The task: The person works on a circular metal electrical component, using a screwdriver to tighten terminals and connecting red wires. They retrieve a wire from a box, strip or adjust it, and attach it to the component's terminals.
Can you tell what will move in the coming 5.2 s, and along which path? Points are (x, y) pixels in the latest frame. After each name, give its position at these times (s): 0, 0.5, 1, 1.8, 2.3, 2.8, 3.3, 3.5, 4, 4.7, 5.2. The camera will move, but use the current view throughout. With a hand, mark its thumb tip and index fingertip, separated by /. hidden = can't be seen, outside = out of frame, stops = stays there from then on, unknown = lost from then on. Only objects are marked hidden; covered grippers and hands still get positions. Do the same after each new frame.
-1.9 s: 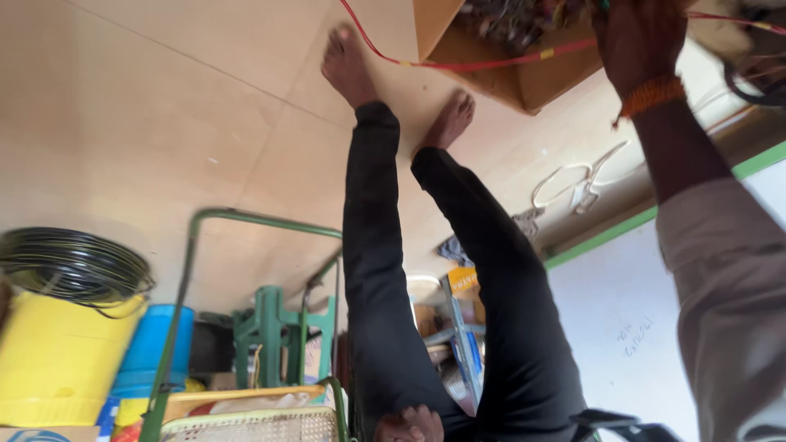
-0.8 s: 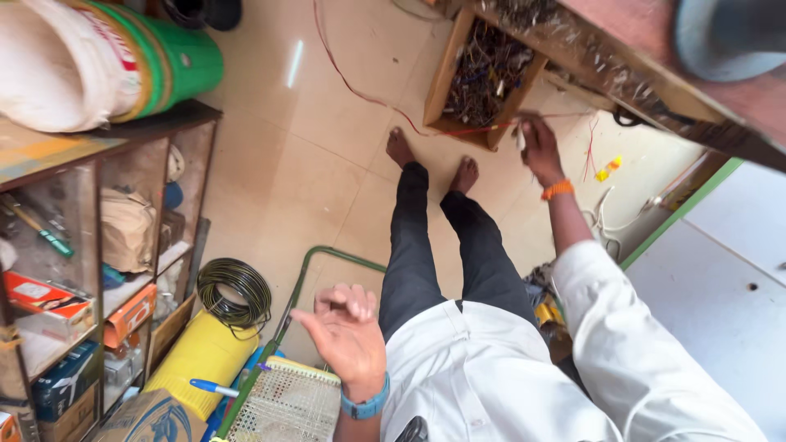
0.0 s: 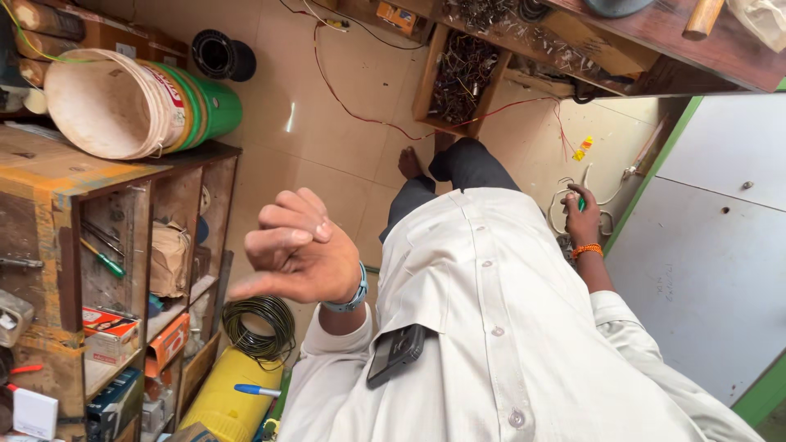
green-handled screwdriver: (581, 204) (620, 179) (645, 100) (755, 47) (748, 62) (755, 19) outside (754, 20) (759, 94) outside outside
cream cylindrical capacitor: hidden (651, 142) (670, 90) outside outside outside outside outside outside outside outside
left hand: (234, 294)/(301, 236) (441, 104)/(457, 104) (655, 52)/(668, 42) outside outside outside outside outside outside outside outside
right hand: (567, 189)/(568, 180) (666, 140)/(645, 117) (647, 107)/(606, 84) (765, 3)/(760, 4) (741, 3)/(744, 15) outside outside outside/(721, 5) (755, 46)/(743, 50) outside outside

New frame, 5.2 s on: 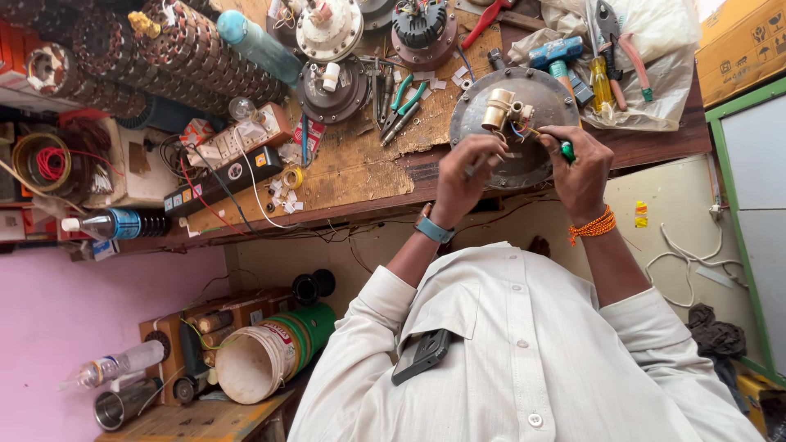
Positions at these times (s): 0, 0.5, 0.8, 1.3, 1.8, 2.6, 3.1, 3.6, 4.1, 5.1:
green-handled screwdriver: (567, 151) (567, 162) (571, 165) (575, 151) (577, 159) (582, 152) (578, 154) (564, 169) (546, 182) (580, 158)
left hand: (500, 154)/(502, 144) (540, 127)/(539, 113) (538, 138)/(538, 128) (532, 141)/(541, 127) (533, 146)/(537, 136) (527, 154)/(547, 131) (536, 142)/(547, 128) (487, 175)/(499, 159) (481, 171)/(481, 164) (524, 157)/(533, 132)
right hand: (539, 134)/(548, 128) (550, 142)/(553, 133) (548, 141)/(556, 133) (551, 135)/(553, 135) (547, 145)/(558, 130) (557, 138)/(559, 138) (553, 135)/(559, 129) (536, 158)/(539, 147) (526, 170)/(521, 149) (558, 135)/(576, 118)

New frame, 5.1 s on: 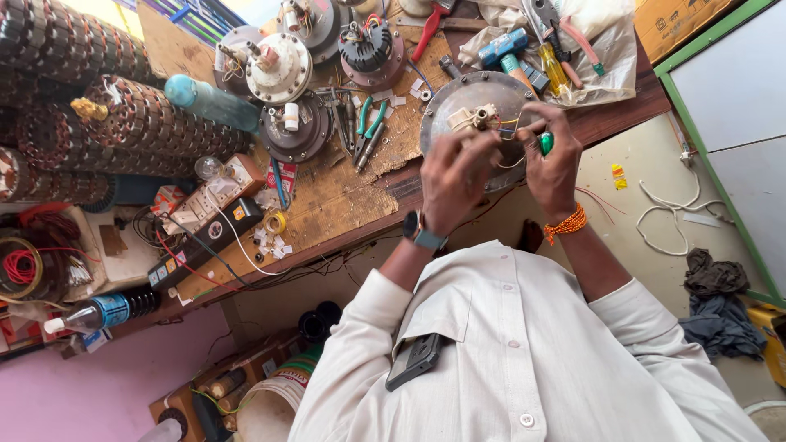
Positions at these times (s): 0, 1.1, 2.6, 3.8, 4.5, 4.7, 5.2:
green-handled screwdriver: (545, 144) (551, 148) (527, 147) (532, 143) (547, 140) stops
left hand: (493, 155)/(495, 131) (480, 137)/(464, 130) (494, 180)/(507, 158) (489, 145)/(496, 127) (499, 140)/(504, 128) (498, 137)/(504, 123) (502, 142)/(509, 126)
right hand: (519, 127)/(532, 108) (519, 140)/(517, 135) (503, 145)/(504, 127) (508, 135)/(512, 123) (514, 136)/(519, 118) (511, 129)/(516, 120) (516, 141)/(526, 117)

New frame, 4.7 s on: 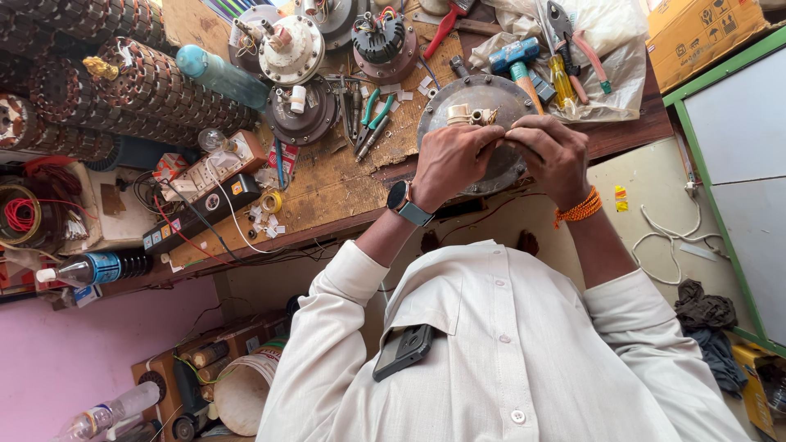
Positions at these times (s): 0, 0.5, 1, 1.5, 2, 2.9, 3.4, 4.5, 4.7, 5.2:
large round grey metal fan motor: (478, 134) (476, 133) (478, 133) (477, 133) (477, 133) (479, 134) (478, 132) (458, 152) stops
left hand: (494, 145)/(502, 132) (498, 149)/(506, 135) (494, 152)/(504, 129) (495, 146)/(500, 135) (496, 147)/(499, 137) (499, 146)/(500, 137) (509, 129)/(496, 114) (266, 253)/(277, 247) (251, 286)/(276, 282) (349, 290)/(349, 286)
right hand: (508, 138)/(513, 130) (511, 150)/(523, 128) (515, 135)/(513, 139) (507, 139)/(511, 132) (505, 150)/(515, 133) (507, 141)/(512, 133) (567, 146)/(580, 127) (605, 193)/(605, 182) (593, 228)/(592, 213) (549, 273)/(543, 263)

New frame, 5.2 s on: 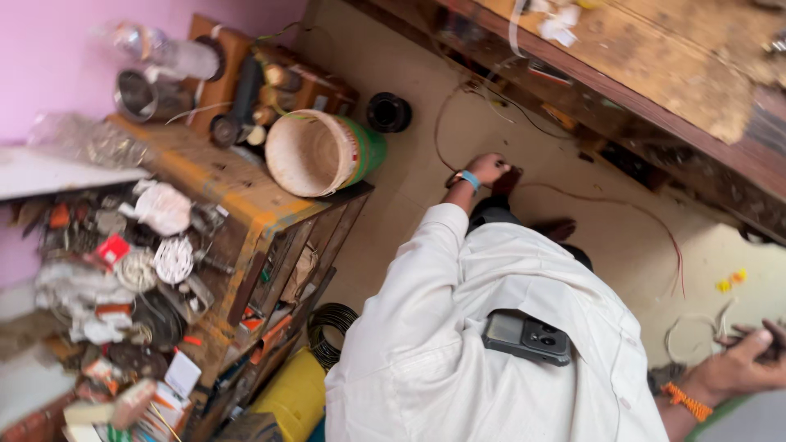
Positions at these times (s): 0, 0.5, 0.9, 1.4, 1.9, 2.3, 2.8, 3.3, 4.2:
red wire lead with orange plug: (559, 190) (559, 190) (559, 190) (559, 190) (544, 180) (430, 202) (515, 214) (513, 228) (533, 250)
left hand: (525, 161)/(519, 154) (456, 182)/(448, 177) (449, 191)/(448, 188) (393, 182)/(401, 179) (328, 249)/(350, 253) (392, 162)/(416, 163) (467, 221)/(476, 218) (445, 174)/(446, 170) (497, 267)/(498, 261)
right hand: (759, 336)/(762, 323) (686, 265)/(687, 255) (660, 314)/(664, 306) (586, 223)/(607, 206) (527, 175)/(534, 166) (425, 198)/(425, 197) (604, 240)/(593, 224) outside (590, 307)/(609, 291)

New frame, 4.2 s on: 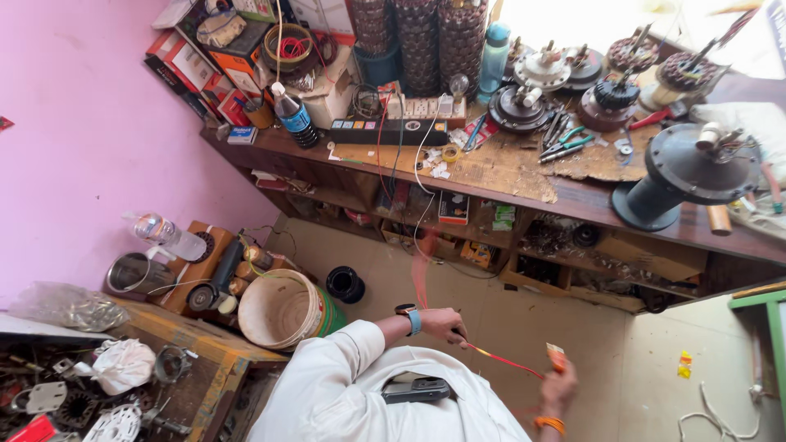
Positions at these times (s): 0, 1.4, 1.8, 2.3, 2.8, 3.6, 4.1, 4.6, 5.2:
red wire lead with orange plug: (497, 357) (513, 270) (467, 196) (427, 180) (394, 177) (383, 175) (392, 139) (516, 192) (561, 241)
left hand: (465, 345)/(464, 345) (453, 240)/(454, 242) (474, 197)/(478, 200) (419, 163)/(426, 163) (331, 179)/(337, 180) (307, 184)/(313, 186) (393, 156)/(399, 159) (566, 220)/(569, 225) (695, 238)/(701, 249)
right hand: (556, 360)/(561, 340) (524, 261)/(520, 262) (468, 205)/(469, 210) (464, 168)/(468, 171) (431, 103)/(431, 93) (425, 109)/(429, 115) (439, 180)/(435, 182) (554, 249)/(550, 243) (693, 257)/(685, 258)

